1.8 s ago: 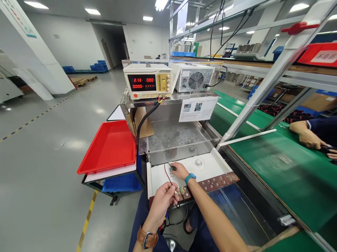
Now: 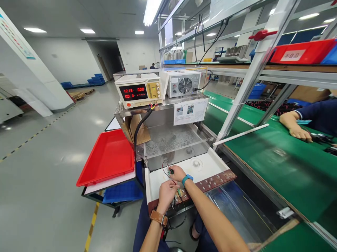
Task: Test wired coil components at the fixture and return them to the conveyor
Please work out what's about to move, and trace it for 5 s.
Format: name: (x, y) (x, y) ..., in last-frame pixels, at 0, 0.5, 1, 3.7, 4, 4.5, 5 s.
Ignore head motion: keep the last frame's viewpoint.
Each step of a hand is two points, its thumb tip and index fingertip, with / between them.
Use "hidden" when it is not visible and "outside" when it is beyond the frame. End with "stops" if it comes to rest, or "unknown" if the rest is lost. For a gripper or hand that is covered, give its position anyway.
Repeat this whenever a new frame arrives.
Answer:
round coil component with wire lead: hidden hidden hidden (334, 246) (202, 214) (170, 171) (171, 172)
right hand: (172, 175)/(168, 171) (172, 175)/(168, 171) (171, 176)/(168, 171) (328, 251)/(322, 238) (199, 220)/(191, 198) (171, 174)/(167, 170) (172, 175)/(168, 171)

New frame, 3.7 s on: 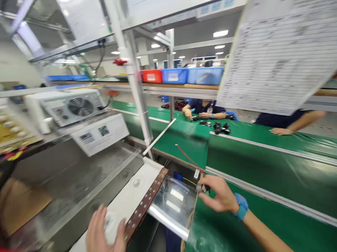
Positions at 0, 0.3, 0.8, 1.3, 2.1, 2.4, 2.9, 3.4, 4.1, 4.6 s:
round coil component with wire lead: (203, 188) outside (100, 226) (103, 225) stops
left hand: (124, 220)/(104, 209) outside outside outside (99, 233)/(100, 232) (109, 233)/(108, 239) (111, 234)/(110, 242) (111, 235)/(110, 242) (112, 232)/(110, 241) (112, 233)/(111, 239)
right hand: (202, 195)/(199, 188) outside (102, 229)/(94, 229) (105, 227)/(99, 226) (105, 230)/(99, 225) (106, 227)/(100, 224) (106, 227)/(100, 223) (106, 228)/(100, 225) (105, 228)/(100, 224) (106, 228)/(102, 223)

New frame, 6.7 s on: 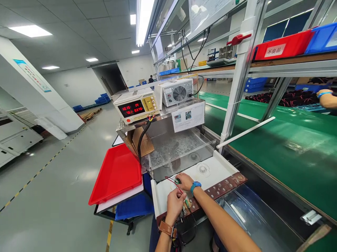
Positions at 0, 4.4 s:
left hand: (185, 192)/(184, 196) (193, 221)/(206, 234)
right hand: (179, 185)/(175, 179) (179, 172)/(180, 168)

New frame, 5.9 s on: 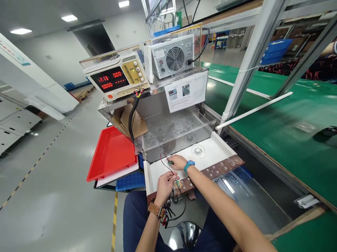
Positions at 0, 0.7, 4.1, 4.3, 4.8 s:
round coil component with wire lead: hidden hidden (235, 240) (199, 187) (173, 166)
left hand: (178, 175)/(178, 175) (176, 175)/(178, 176) (190, 184)/(186, 171) (162, 185)/(162, 175) (150, 191)/(157, 195)
right hand: (172, 165)/(167, 162) (172, 166)/(168, 162) outside/(216, 219) (196, 196)/(187, 173) (173, 171)/(169, 163)

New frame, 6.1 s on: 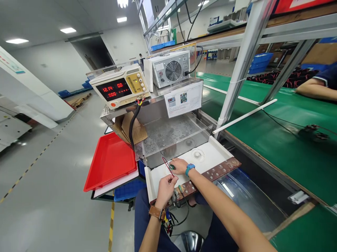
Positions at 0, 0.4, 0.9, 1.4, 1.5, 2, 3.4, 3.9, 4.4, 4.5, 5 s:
round coil component with wire lead: (172, 167) (172, 167) (172, 167) (172, 167) (172, 167) (172, 168) outside hidden hidden hidden hidden
round coil component with wire lead: hidden hidden hidden hidden hidden hidden hidden outside outside outside (177, 168)
right hand: (172, 170)/(171, 167) (172, 171)/(171, 167) (172, 171)/(171, 166) (172, 171)/(171, 167) (172, 172)/(170, 167) (172, 171)/(170, 168) outside unknown

